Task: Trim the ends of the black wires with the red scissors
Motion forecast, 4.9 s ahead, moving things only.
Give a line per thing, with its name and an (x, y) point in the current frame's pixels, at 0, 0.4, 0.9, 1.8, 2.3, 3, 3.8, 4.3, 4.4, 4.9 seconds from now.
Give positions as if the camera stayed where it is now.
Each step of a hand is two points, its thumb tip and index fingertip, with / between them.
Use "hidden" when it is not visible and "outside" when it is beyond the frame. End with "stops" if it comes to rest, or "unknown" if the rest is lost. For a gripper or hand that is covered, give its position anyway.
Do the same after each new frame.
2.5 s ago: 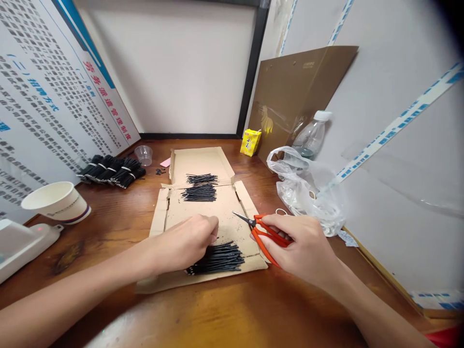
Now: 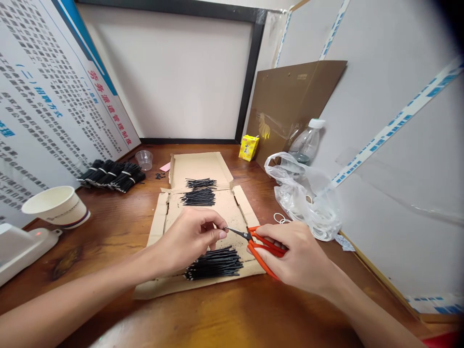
right hand: (256, 243)/(253, 244) (255, 243)/(252, 245) (255, 245)/(251, 245) (255, 243)/(249, 241) (255, 244)/(251, 244) (256, 242)/(255, 248) (256, 244)/(253, 245) (256, 242)/(259, 249) (256, 241)/(263, 252) (256, 242)/(252, 242)

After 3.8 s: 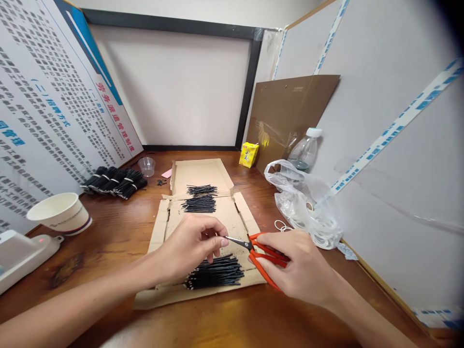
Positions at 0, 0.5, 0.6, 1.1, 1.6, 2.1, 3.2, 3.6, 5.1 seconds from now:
red-handled scissors: (259, 252) (259, 252) (259, 251) (258, 251) (259, 250) (258, 247) (258, 242) (260, 241) (262, 251)
short black wire: (220, 236) (221, 236) (221, 235) (221, 236) (221, 236) (217, 235) (205, 220) hidden hidden
left hand: (226, 241)/(224, 247) (226, 242)/(225, 249) (226, 241)/(225, 249) (227, 241)/(225, 251) (227, 241)/(226, 250) (224, 237)/(225, 245) (207, 226)/(209, 233) (221, 260)/(222, 266) (228, 239)/(226, 246)
right hand: (257, 252)/(255, 253) (257, 250)/(260, 257) (257, 249)/(265, 261) (257, 250)/(253, 250) (259, 249)/(266, 261) (257, 245)/(260, 253) (258, 241)/(256, 243) (261, 239)/(257, 239) (262, 249)/(265, 260)

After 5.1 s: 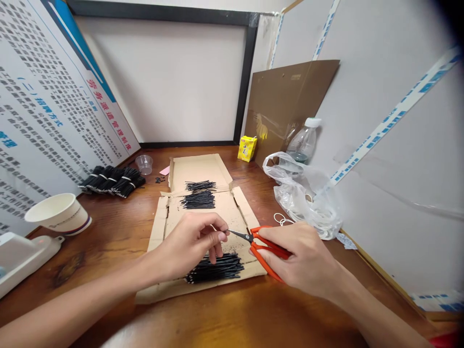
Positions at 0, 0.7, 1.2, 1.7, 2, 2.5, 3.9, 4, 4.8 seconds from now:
right hand: (260, 243)/(263, 253) (260, 242)/(264, 253) (259, 244)/(253, 245) (257, 244)/(254, 244) (259, 240)/(260, 251) (258, 242)/(254, 246) stops

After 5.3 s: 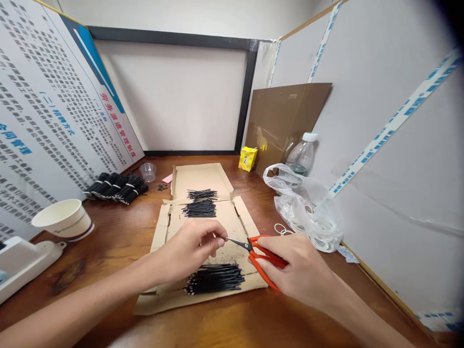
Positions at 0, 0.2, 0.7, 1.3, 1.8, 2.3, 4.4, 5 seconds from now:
red-handled scissors: (258, 253) (258, 250) (259, 248) (258, 247) (258, 245) (259, 244) (259, 238) (253, 241)
short black wire: (219, 237) (214, 230) (204, 221) (205, 217) hidden hidden hidden hidden
left hand: (223, 239)/(224, 247) (215, 232)/(219, 237) (202, 221)/(205, 225) (208, 221)/(207, 227) (208, 224)/(205, 230) (219, 270)/(229, 275) (216, 284)/(217, 282) (210, 258)/(206, 267)
right hand: (258, 251)/(263, 262) (257, 249)/(259, 256) (256, 248)/(251, 245) (258, 244)/(259, 251) (258, 243)/(256, 246) (258, 242)/(257, 247) (257, 240)/(257, 240) (250, 242)/(257, 248)

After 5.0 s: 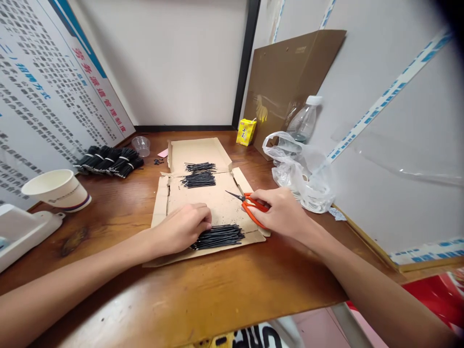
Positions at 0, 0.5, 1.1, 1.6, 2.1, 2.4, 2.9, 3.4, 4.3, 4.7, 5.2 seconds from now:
red-handled scissors: (249, 204) (245, 206) (244, 204) (240, 216) (240, 218) (242, 212) (251, 195) (246, 202) stops
short black wire: hidden (209, 197) (208, 196) (213, 206) (211, 205) (208, 200) (211, 184) hidden hidden hidden hidden
pile of black wires: (218, 237) (218, 237) (218, 237) (218, 237) (218, 237) (218, 237) (218, 237) (218, 237) (226, 233) (222, 222) (215, 214)
left hand: (209, 221)/(206, 229) (210, 202)/(214, 208) (209, 199)/(211, 205) (210, 210)/(212, 214) (210, 208)/(210, 212) (208, 203)/(208, 206) (207, 182)/(208, 181) (219, 235)/(217, 232) (224, 243)/(220, 232) (216, 225)/(215, 222) (207, 207)/(209, 214)
right hand: (247, 204)/(253, 210) (236, 209)/(242, 212) (235, 209)/(242, 211) (238, 217)/(238, 218) (239, 217)/(236, 218) (238, 211)/(239, 214) (247, 194)/(251, 199) (245, 201)/(244, 204) stops

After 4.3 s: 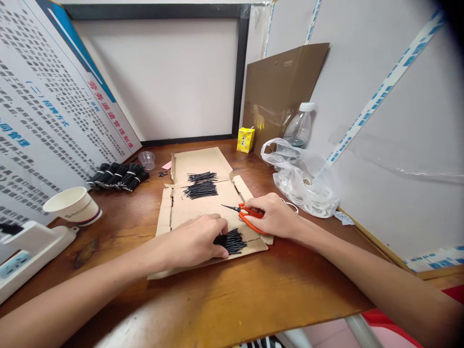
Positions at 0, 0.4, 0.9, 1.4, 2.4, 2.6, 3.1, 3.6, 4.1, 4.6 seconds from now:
pile of black wires: (226, 243) (222, 231) (215, 223) stops
left hand: (226, 253)/(223, 241) (219, 234)/(217, 232) (210, 216)/(212, 223) (214, 202)/(220, 207) (223, 201)/(223, 210) (223, 202)/(222, 209) stops

